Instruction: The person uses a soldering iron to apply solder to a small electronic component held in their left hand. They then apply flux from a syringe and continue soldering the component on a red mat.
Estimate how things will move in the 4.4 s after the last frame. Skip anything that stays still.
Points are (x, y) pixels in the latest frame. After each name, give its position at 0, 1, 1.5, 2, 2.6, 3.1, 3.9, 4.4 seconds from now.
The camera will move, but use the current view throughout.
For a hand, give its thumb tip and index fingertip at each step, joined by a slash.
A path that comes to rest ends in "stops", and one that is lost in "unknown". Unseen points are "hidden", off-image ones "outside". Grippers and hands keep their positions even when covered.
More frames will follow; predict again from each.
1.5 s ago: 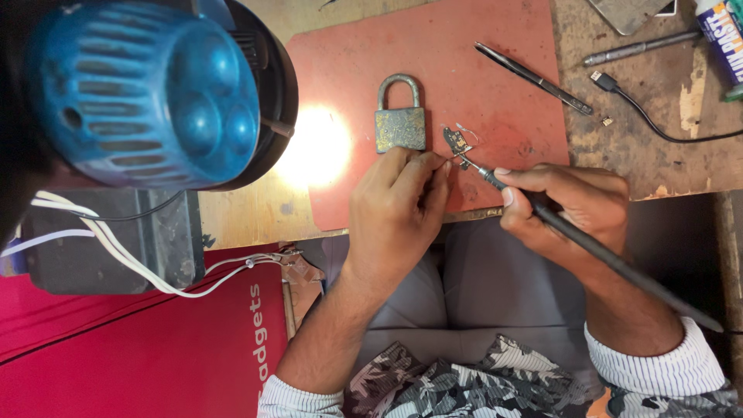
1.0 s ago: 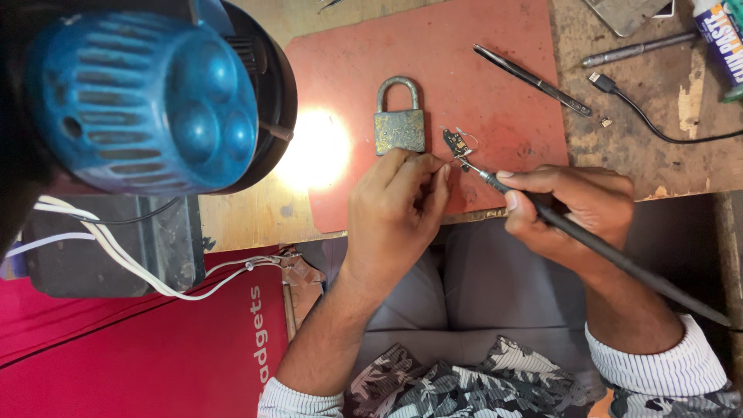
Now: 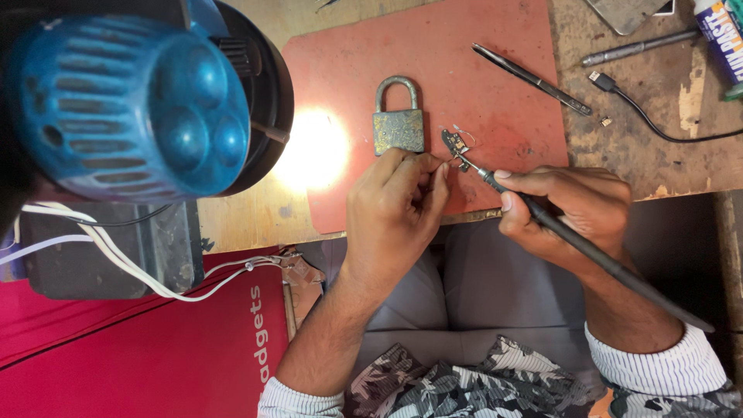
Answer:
black soldering iron: (584, 244) (610, 254) (611, 260) (602, 253) (608, 256) (607, 257) (601, 262) (609, 261)
thin solder wick strand: (455, 157) (497, 182) (504, 190) (500, 184) (507, 186) (508, 185) (497, 191) (504, 188)
left hand: (445, 169)/(434, 166) (489, 194)/(483, 190) (493, 202)/(488, 197) (489, 195)/(484, 189) (497, 193)/(490, 191) (498, 197)/(493, 195) (489, 204)/(481, 208) (490, 198)/(483, 199)
right hand: (506, 188)/(510, 172) (539, 205)/(541, 191) (541, 213)/(543, 199) (538, 207)/(542, 195) (542, 209)/(545, 197) (543, 210)/(547, 198) (533, 215)/(536, 202) (550, 215)/(553, 201)

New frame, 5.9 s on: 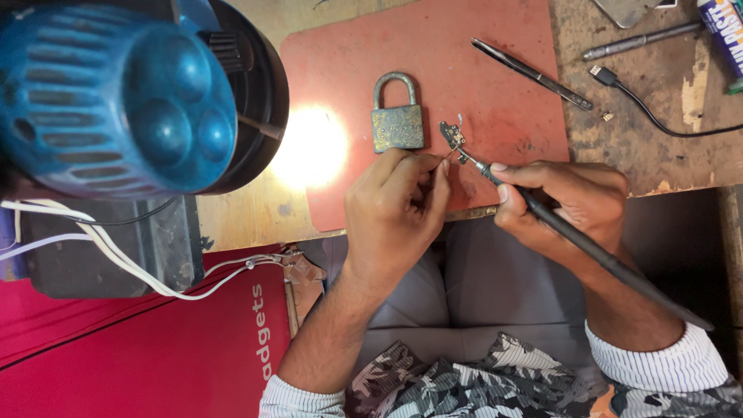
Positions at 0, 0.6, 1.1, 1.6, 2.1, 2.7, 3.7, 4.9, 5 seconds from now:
right hand: (504, 181)/(506, 165) (518, 181)/(521, 164) (506, 186)/(510, 171) stops

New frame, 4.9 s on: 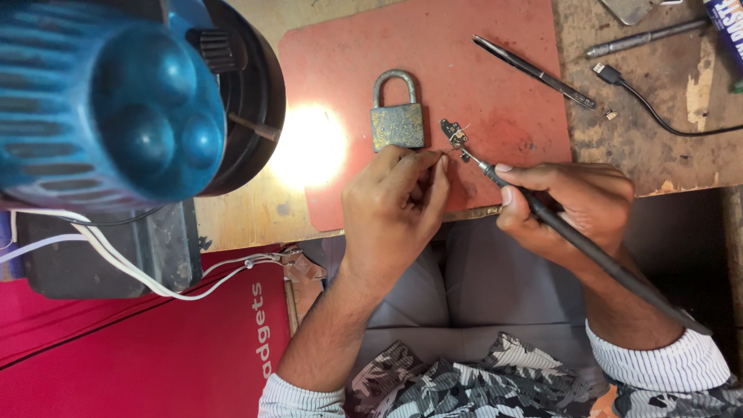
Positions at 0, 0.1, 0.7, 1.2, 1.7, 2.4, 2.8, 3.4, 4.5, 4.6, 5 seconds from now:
black soldering iron: (583, 244) (583, 244) (588, 240) (586, 240) (591, 239) (601, 231) (593, 238) (591, 238) (585, 240) (584, 240) (600, 230)
right hand: (505, 185)/(512, 167) (505, 184)/(512, 165) (508, 179)/(510, 161) (507, 181)/(510, 162) (509, 179)/(513, 159) (528, 177)/(528, 166) (515, 178)/(521, 162) (509, 180)/(513, 162) (506, 182)/(510, 163) (504, 180)/(509, 161) (524, 174)/(525, 157)

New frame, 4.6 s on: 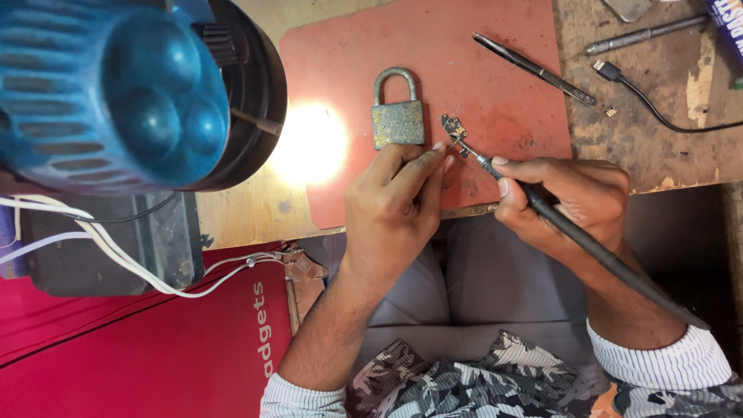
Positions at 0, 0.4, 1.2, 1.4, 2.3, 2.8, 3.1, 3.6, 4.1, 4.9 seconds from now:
black soldering iron: (582, 238) (596, 229) (594, 240) (592, 239) (588, 240) (586, 240) (586, 240) (599, 238) (596, 244) (732, 289)
thin solder wick strand: (456, 140) (455, 138) (459, 150) (459, 150) (458, 150) (453, 152) (451, 153) (461, 151) (463, 150) (550, 162)
left hand: (443, 161)/(442, 148) (442, 157)/(435, 144) (445, 168)/(444, 153) (445, 169)/(444, 154) (445, 169)/(441, 154) (439, 170)/(437, 158) (443, 172)/(439, 162) (447, 172)/(446, 154) (453, 172)/(449, 157) (530, 189)/(530, 169)
right hand: (503, 178)/(508, 160) (523, 172)/(523, 156) (516, 180)/(520, 166) (514, 180)/(517, 164) (508, 181)/(512, 166) (504, 182)/(505, 167) (502, 186)/(504, 170) (521, 178)/(525, 165) (519, 181)/(520, 167) (603, 204)/(611, 184)

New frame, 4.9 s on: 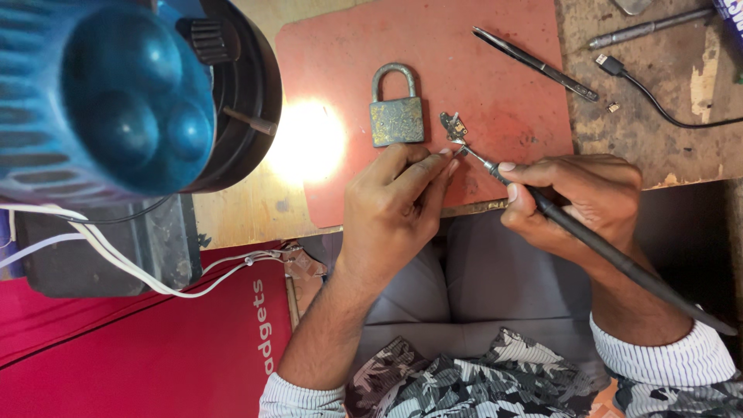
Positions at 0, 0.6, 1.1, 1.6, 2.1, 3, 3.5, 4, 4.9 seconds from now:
black soldering iron: (593, 240) (626, 245) (617, 249) (601, 244) (603, 238) (587, 238) (593, 235) (593, 238) (580, 240)
thin solder wick strand: (461, 147) (479, 147) (476, 149) (466, 147) (462, 148) (457, 149) stops
left hand: (449, 168)/(445, 153) (466, 171)/(465, 160) (460, 172)/(460, 158) (455, 166)/(451, 153) (446, 167)/(444, 156) (440, 166)/(436, 157) (442, 165)/(433, 160) (440, 162)/(431, 159) (436, 161)/(430, 158)
right hand: (511, 181)/(514, 164) (532, 182)/(534, 167) (531, 183)/(533, 169) (518, 180)/(521, 166) (524, 179)/(525, 161) (507, 179)/(510, 165) (517, 176)/(516, 161) (521, 177)/(522, 166) (505, 178)/(508, 167)

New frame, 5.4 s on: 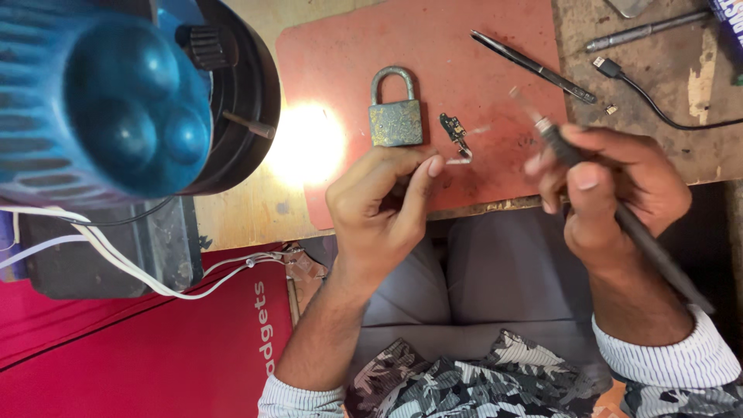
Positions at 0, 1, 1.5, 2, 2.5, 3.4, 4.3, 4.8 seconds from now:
black soldering iron: (611, 203) (639, 209) (624, 197) (595, 230) (579, 239) (576, 237) (567, 234) (584, 232)
thin solder wick strand: (463, 160) (527, 190) (504, 160) (475, 137) (467, 135) (469, 133) (460, 136) (466, 124)
left hand: (433, 156)/(430, 157) (496, 190)/(488, 173) (459, 180)/(447, 188) (433, 173)/(423, 178) (434, 169)/(418, 177) (439, 159)/(435, 151) (429, 162)/(426, 155) (436, 156)/(429, 149)
right hand: (588, 170)/(575, 142) (553, 158)/(580, 148) (547, 141)/(568, 136) (538, 169)/(541, 143) (504, 178)/(510, 166) (491, 176)/(501, 165) (487, 179)/(492, 163) (514, 175)/(520, 162)

